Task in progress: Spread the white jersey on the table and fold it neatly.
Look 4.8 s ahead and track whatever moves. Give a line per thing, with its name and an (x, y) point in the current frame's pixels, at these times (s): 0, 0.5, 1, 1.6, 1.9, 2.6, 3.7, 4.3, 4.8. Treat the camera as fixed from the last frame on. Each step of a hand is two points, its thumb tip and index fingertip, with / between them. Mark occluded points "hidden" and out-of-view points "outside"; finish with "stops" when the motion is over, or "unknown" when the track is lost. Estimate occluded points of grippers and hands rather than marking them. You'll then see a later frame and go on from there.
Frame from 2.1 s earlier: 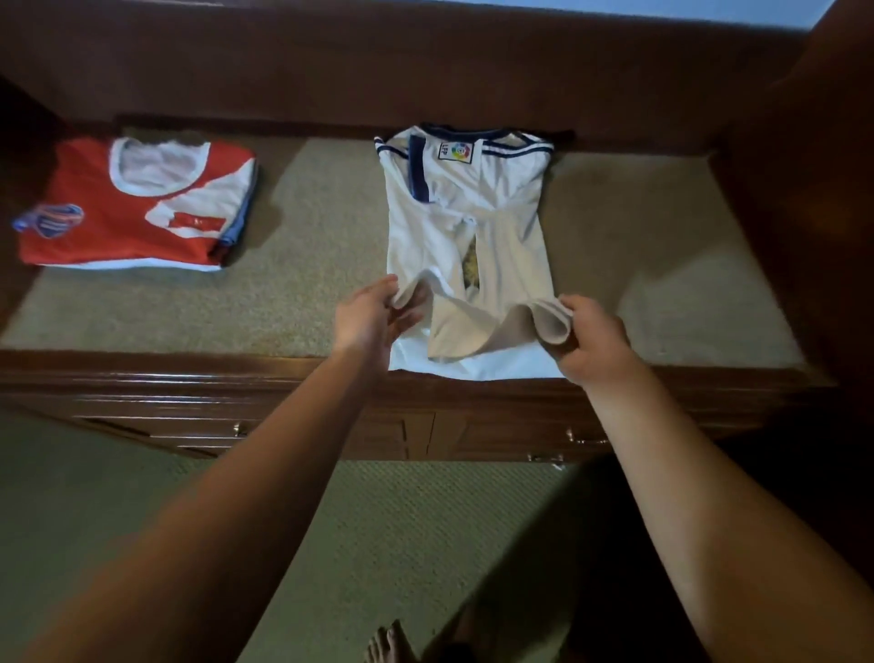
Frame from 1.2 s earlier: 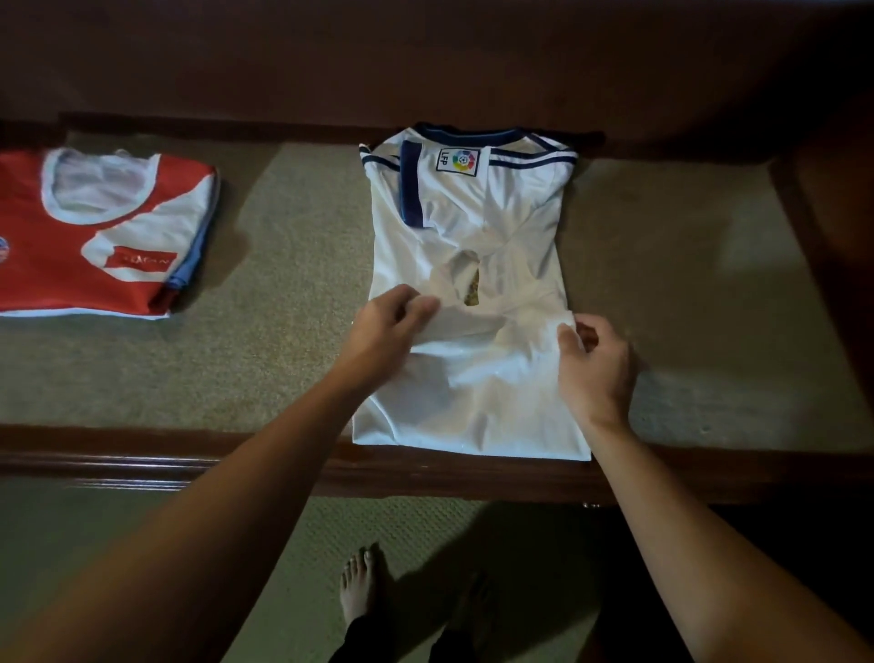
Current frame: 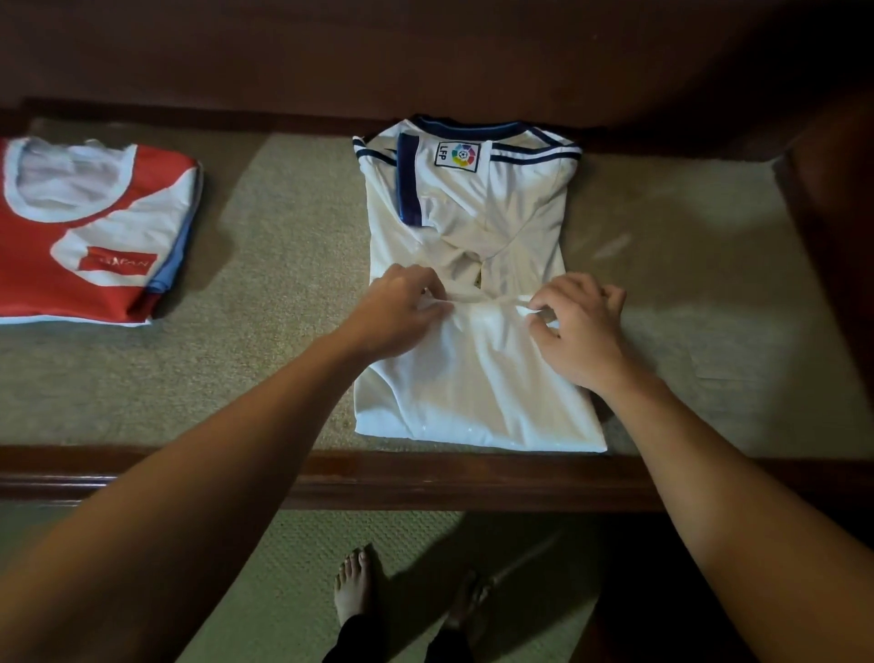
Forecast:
white football jersey with navy collar: (471, 284) (472, 290) (473, 287) (477, 294) (478, 288) (483, 205) (472, 203) (481, 187) (498, 170)
left hand: (450, 303)/(441, 300) (444, 316)/(429, 312) (467, 383)/(443, 333) (474, 484)/(457, 399) (416, 482)/(429, 425) (410, 228)/(418, 222) (463, 206)/(444, 171) (403, 159)/(400, 168) (410, 150)/(423, 149)
right hand: (537, 322)/(536, 317) (547, 323)/(541, 310) (497, 378)/(524, 332) (502, 470)/(499, 411) (541, 460)/(540, 435) (579, 236)/(575, 246) (487, 212)/(508, 180) (384, 210)/(409, 126) (471, 166)/(441, 133)

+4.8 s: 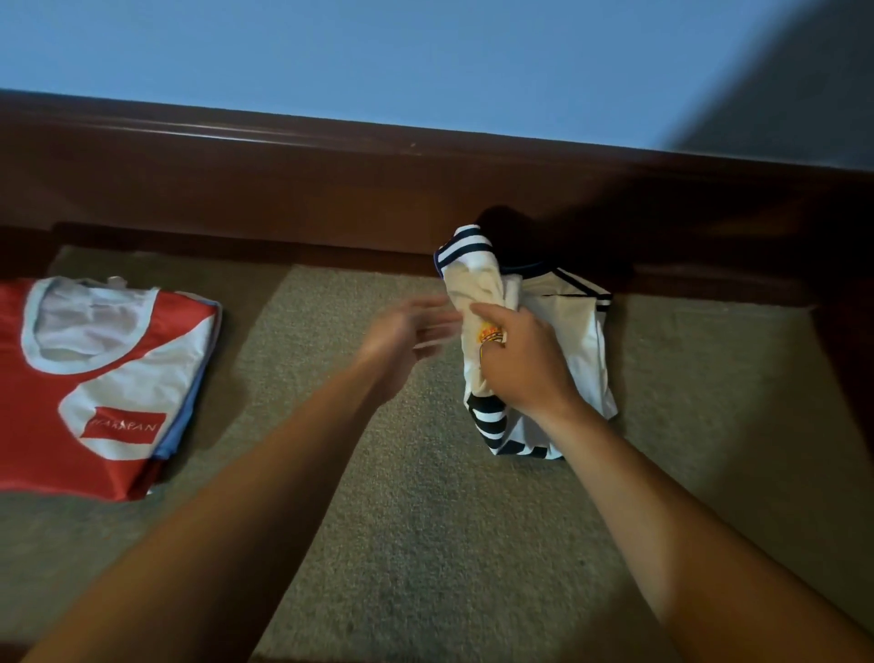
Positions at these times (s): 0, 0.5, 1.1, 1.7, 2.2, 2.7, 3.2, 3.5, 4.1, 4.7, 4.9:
white football jersey with navy collar: (526, 349) (495, 311) (497, 385) (494, 392) (496, 397) (492, 400) (342, 388) (109, 382) (22, 370) (32, 369) (17, 371)
red jersey with white collar: (85, 388) (85, 388) (85, 388) (85, 388) (85, 388) (85, 388) (85, 388) (85, 388) (85, 388) (85, 388) (44, 485)
left hand: (434, 314)/(447, 308) (447, 348)/(447, 323) (452, 376)/(426, 314) (494, 414)/(474, 360) (425, 382)/(404, 349) (452, 404)/(441, 354) (275, 390)/(246, 307) (35, 385)/(17, 295) outside outside outside
right hand: (497, 344)/(467, 303) (546, 298)/(533, 222) (583, 408)/(583, 349) (505, 413)/(525, 358) (532, 401)/(561, 359) (524, 409)/(544, 348) (380, 397)/(419, 296) (156, 389)/(226, 285) (63, 394)/(141, 328) (42, 395)/(103, 319) (51, 405)/(87, 317)

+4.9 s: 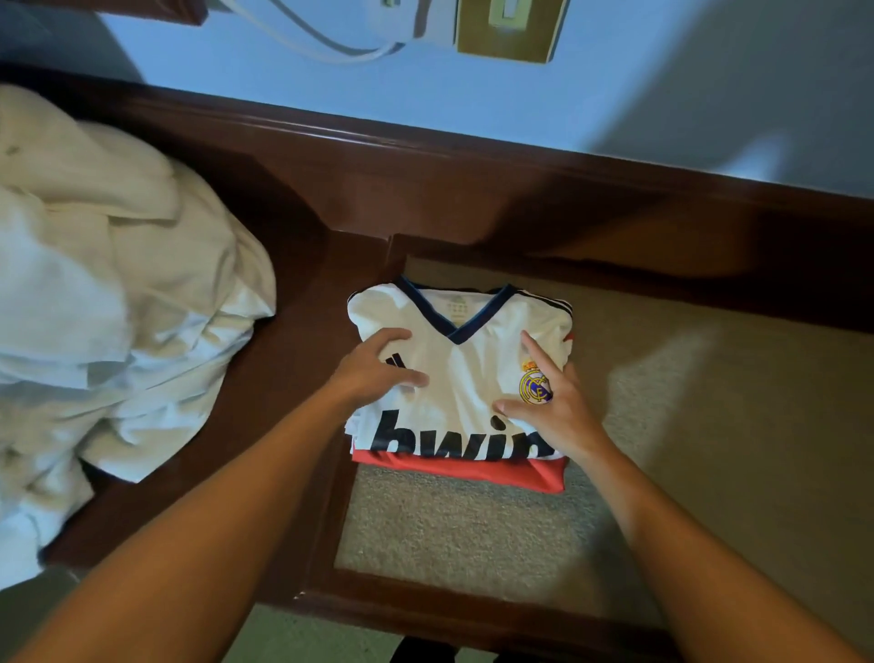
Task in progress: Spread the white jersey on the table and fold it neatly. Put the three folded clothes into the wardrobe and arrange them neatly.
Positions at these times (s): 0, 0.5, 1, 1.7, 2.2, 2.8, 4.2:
white football jersey with navy collar: (460, 375) (466, 387) (589, 470) outside hidden hidden hidden
red jersey with white collar: (462, 469) (463, 473) (531, 528) outside outside outside hidden
left hand: (427, 375)/(410, 333) (427, 409)/(425, 350) (541, 482)/(558, 418) outside unknown
right hand: (497, 406)/(522, 335) (506, 420)/(527, 357) (634, 515)/(675, 439) outside unknown

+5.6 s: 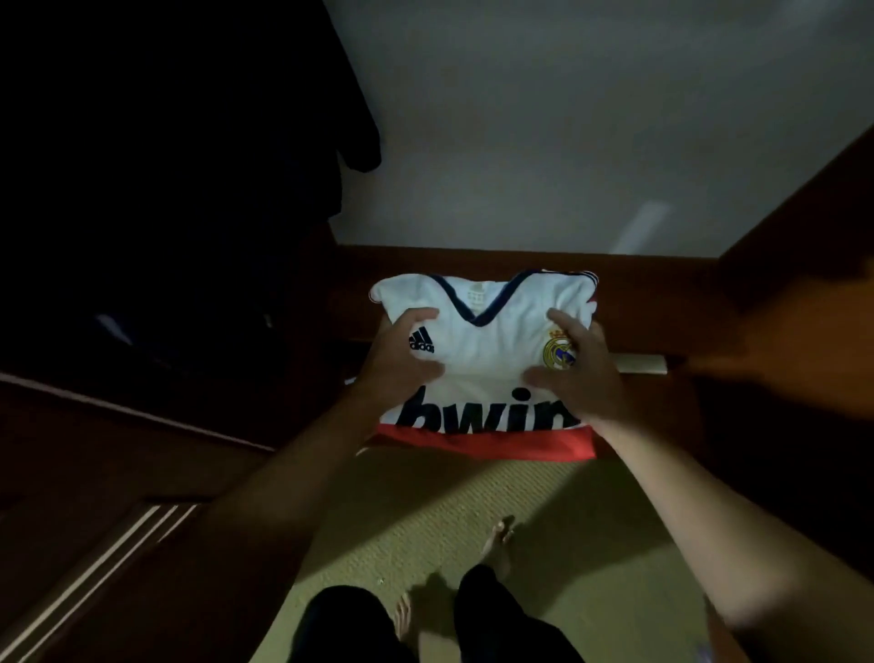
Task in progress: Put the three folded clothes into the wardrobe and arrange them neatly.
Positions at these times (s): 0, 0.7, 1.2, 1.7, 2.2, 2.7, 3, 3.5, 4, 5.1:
white football jersey with navy collar: (485, 355) (450, 292) (451, 298) (449, 297) (451, 299) (461, 297) (498, 289) (555, 310) (558, 312) (564, 314)
red jersey with white collar: (489, 444) (450, 323) (452, 333) (454, 333) (461, 332) (461, 332) (461, 332) (461, 332) (461, 332) (461, 319)
left hand: (443, 369)/(437, 317) (429, 301)/(423, 272) (430, 294)/(419, 279) (430, 295)/(417, 284) (436, 302)/(424, 285) (446, 293)/(433, 266) (484, 281)/(472, 251) (543, 312)/(527, 288) (550, 315)/(537, 294) (437, 302)/(413, 286)
right hand: (523, 377)/(546, 315) (472, 301)/(483, 267) (469, 304)/(485, 279) (470, 301)/(488, 279) (467, 303)/(482, 275) (480, 295)/(496, 267) (518, 287)/(537, 260) (576, 319)/(602, 296) (561, 314)/(576, 293) (478, 310)/(489, 291)

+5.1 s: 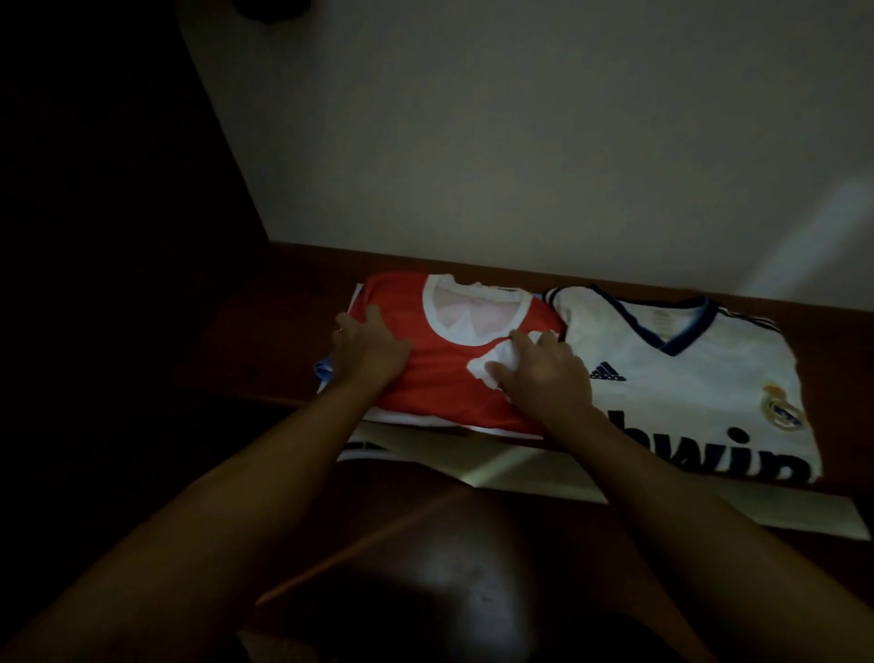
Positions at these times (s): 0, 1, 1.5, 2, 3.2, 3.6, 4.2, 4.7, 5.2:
white football jersey with navy collar: (683, 385) (694, 381) (741, 388) (767, 394) stops
red jersey with white collar: (444, 355) (478, 349) (527, 358) (553, 361) (535, 366) (523, 362) (524, 363) (526, 360) (508, 320)
left hand: (412, 341)/(371, 306) (577, 371)/(548, 319) (631, 374)/(591, 326) (526, 317)/(504, 288) (512, 354)/(501, 314) (501, 371)/(467, 324) (488, 355)/(462, 320) (483, 348)/(475, 303) (457, 299)/(446, 249)
right hand: (491, 362)/(516, 329) (611, 366)/(628, 335) (664, 377)/(680, 344) (601, 354)/(607, 328) (585, 360)/(581, 335) (578, 344)/(575, 319) (575, 351)/(570, 325) (573, 338)/(570, 315) (565, 291)/(569, 260)

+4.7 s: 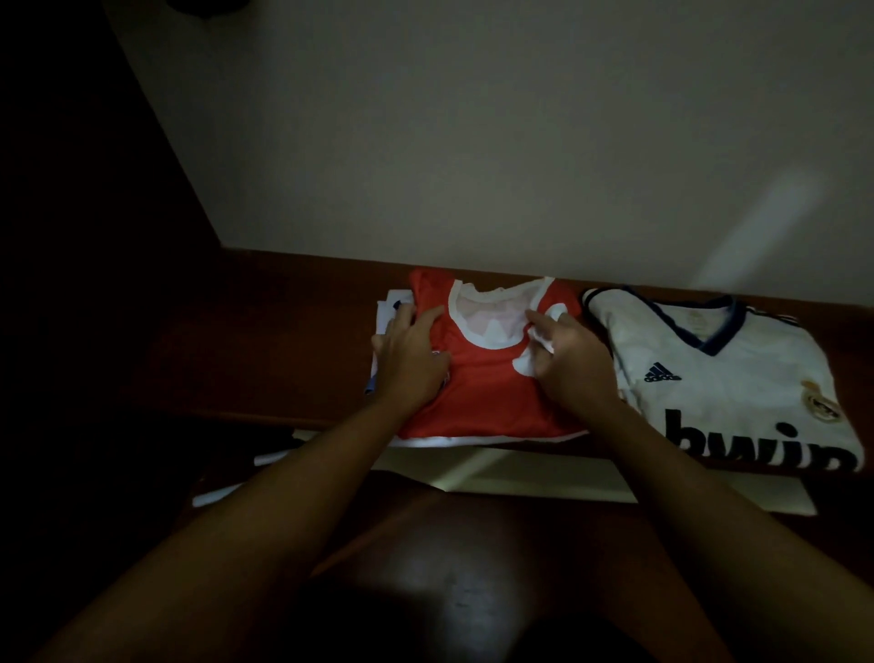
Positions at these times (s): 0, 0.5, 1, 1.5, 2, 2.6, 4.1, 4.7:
red jersey with white collar: (486, 361) (468, 323) (442, 319) (385, 311) (280, 342) (270, 347) (255, 335) (255, 335)
plain white folded shirt: (464, 440) (464, 440) (464, 440) (464, 440) (464, 440) (464, 440) (455, 348) (457, 350)
left hand: (447, 350)/(437, 305) (417, 302)/(404, 252) (393, 290)/(376, 238) (336, 279)/(315, 230) (231, 312)/(209, 280) (286, 350)/(271, 315) (453, 366)/(446, 323) (513, 358)/(515, 332)
right hand: (534, 337)/(531, 315) (523, 291)/(527, 259) (500, 283)/(499, 253) (439, 261)/(436, 244) (322, 307)/(339, 288) (289, 347)/(311, 309) (496, 326)/(528, 297) (552, 373)/(555, 389)

